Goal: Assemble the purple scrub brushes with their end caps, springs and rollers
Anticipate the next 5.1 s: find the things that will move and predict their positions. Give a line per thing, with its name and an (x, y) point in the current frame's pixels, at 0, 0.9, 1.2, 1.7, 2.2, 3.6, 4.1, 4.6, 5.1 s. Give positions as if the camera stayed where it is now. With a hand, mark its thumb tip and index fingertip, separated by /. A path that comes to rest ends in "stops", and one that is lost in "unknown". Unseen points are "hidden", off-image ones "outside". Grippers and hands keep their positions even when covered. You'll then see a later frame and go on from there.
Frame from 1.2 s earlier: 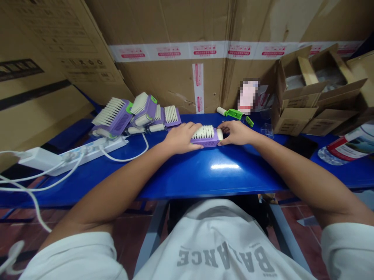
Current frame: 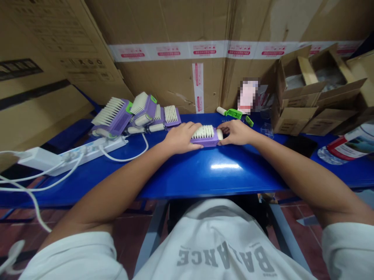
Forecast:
left hand: (202, 146)/(200, 126) (202, 146)/(200, 126) (202, 146)/(200, 125) (201, 146)/(200, 126) (201, 146)/(200, 125) (199, 141)/(203, 120) (206, 140)/(202, 120) (201, 130)/(202, 127) (200, 128)/(201, 128)
right hand: (218, 145)/(215, 132) (218, 145)/(214, 132) (218, 146)/(213, 132) (226, 142)/(216, 130) (223, 132)/(218, 129) (217, 130)/(222, 127) (216, 138)/(220, 128) (218, 139)/(217, 129) (222, 137)/(218, 130)

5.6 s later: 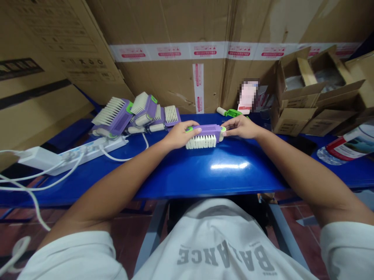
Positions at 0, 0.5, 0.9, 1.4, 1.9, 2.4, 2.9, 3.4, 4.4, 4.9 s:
left hand: (202, 129)/(201, 129) (202, 129)/(201, 129) (202, 129)/(201, 129) (202, 129)/(201, 129) (202, 129)/(201, 129) (202, 130)/(201, 129) (202, 130)/(201, 129) (202, 130)/(201, 129) (200, 122)/(198, 129) (191, 111)/(197, 124)
right hand: (221, 137)/(219, 132) (222, 137)/(219, 132) (221, 137)/(219, 132) (221, 137)/(218, 132) (221, 137)/(218, 132) (220, 138)/(217, 132) (220, 138)/(217, 133) (220, 137)/(218, 132) (218, 146)/(210, 121) (216, 148)/(213, 128)

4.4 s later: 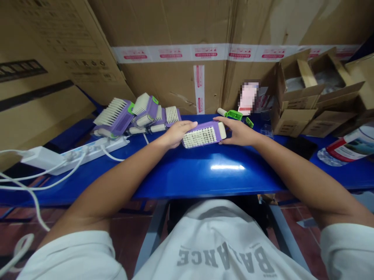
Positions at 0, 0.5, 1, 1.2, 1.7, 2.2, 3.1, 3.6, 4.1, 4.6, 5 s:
purple scrub brush with white bristles: (202, 135) (202, 135) (207, 122) (202, 126) (205, 125) (200, 120) (205, 135) stops
cream roller end piece: (223, 131) (223, 131) (231, 123) (227, 123) (228, 123) (222, 117) (223, 135) stops
clear plastic end cap: (266, 130) (266, 130) (266, 130) (266, 130) (266, 130) (266, 130) (263, 141) (252, 141) (245, 136) (238, 136) (234, 136)
left hand: (200, 123)/(198, 129) (191, 112)/(198, 125) (162, 102)/(185, 99) (153, 97)/(172, 93) (205, 141)/(198, 111) (200, 135)/(187, 102) (205, 145)/(201, 117) (194, 151)/(196, 118) (195, 149)/(197, 133) stops
right hand: (219, 147)/(211, 122) (217, 148)/(213, 129) (222, 138)/(219, 122) (219, 138)/(218, 124) (219, 141)/(217, 125) (266, 80)/(245, 96) (254, 132)/(255, 128) (244, 152)/(239, 138) (248, 147)/(241, 136) (241, 147)/(234, 136) (235, 148)/(230, 133)

